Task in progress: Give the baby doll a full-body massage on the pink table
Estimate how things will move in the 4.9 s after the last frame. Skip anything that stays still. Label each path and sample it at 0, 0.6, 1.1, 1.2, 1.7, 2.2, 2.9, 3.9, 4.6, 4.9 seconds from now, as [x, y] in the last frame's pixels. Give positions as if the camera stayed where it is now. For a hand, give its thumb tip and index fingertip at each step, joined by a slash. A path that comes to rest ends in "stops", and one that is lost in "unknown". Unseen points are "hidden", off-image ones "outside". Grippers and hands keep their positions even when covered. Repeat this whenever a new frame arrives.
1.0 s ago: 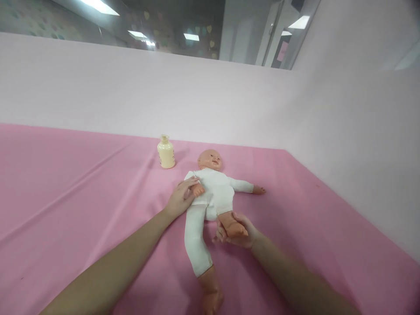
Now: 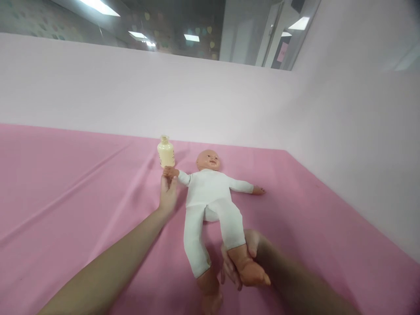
left hand: [176, 177]/[172, 169] [199, 196]/[204, 186] [174, 175]/[172, 169] [171, 175]/[172, 172] [166, 174]/[169, 169] [199, 196]/[202, 181] [176, 176]/[173, 168] [195, 192]/[197, 179] [185, 181]/[182, 171] [169, 176]/[168, 173]
right hand: [256, 255]/[233, 272] [229, 209]/[217, 221] [245, 255]/[222, 266] [242, 278]/[221, 279] [252, 277]/[225, 279] [229, 207]/[220, 221] [242, 243]/[223, 259] [230, 224]/[215, 237] [237, 231]/[219, 247] [240, 271]/[222, 272]

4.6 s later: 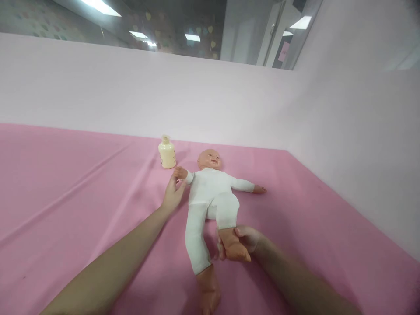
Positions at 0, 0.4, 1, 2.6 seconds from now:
left hand: [186, 181]/[183, 170] [170, 175]/[170, 173] [196, 191]/[198, 178] [181, 182]/[185, 179]
right hand: [238, 230]/[220, 246] [241, 270]/[223, 271] [233, 213]/[220, 225] [245, 195]/[240, 196]

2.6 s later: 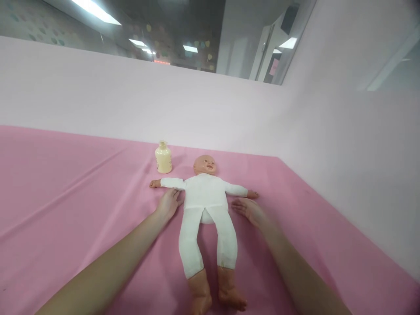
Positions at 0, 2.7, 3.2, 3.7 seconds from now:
left hand: [176, 187]/[180, 184] [176, 302]/[199, 284] [156, 308]/[175, 299] [182, 206]/[191, 222]

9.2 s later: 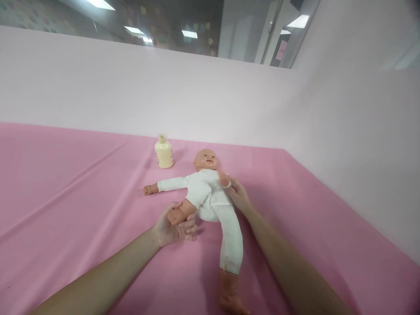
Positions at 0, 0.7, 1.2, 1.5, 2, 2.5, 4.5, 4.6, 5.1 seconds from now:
left hand: [181, 203]/[186, 219] [174, 250]/[190, 262] [170, 298]/[193, 305] unknown
right hand: [226, 187]/[226, 176] [234, 181]/[236, 173] [246, 180]/[243, 177] [241, 178]/[243, 171] [224, 189]/[220, 179] [237, 180]/[237, 173] [237, 180]/[238, 173] [241, 181]/[240, 177] [243, 179]/[245, 173]

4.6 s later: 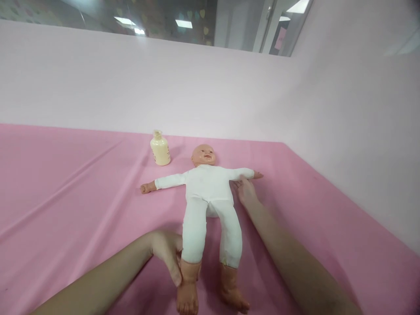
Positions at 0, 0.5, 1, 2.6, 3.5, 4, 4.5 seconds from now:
right hand: [240, 175]/[239, 171] [242, 173]/[244, 167] [224, 184]/[221, 175] [225, 182]/[224, 172] [242, 173]/[242, 168] [243, 172]/[240, 169] [227, 181]/[226, 171]

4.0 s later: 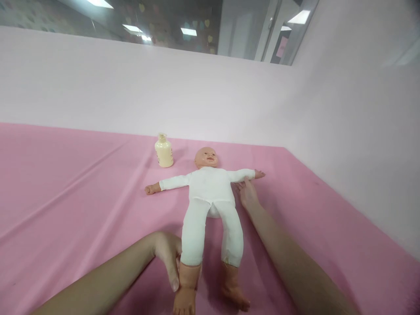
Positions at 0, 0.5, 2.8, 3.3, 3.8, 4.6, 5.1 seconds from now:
left hand: [163, 297]/[194, 297] [181, 203]/[189, 221] [187, 211]/[198, 227] [179, 283]/[201, 282] [168, 223]/[182, 241] [185, 225]/[202, 236] [172, 299]/[199, 293]
right hand: [245, 176]/[242, 172] [229, 184]/[228, 174] [224, 189]/[221, 178] [249, 177]/[243, 175] [241, 177]/[241, 170] [230, 183]/[230, 174] [244, 178]/[240, 176]

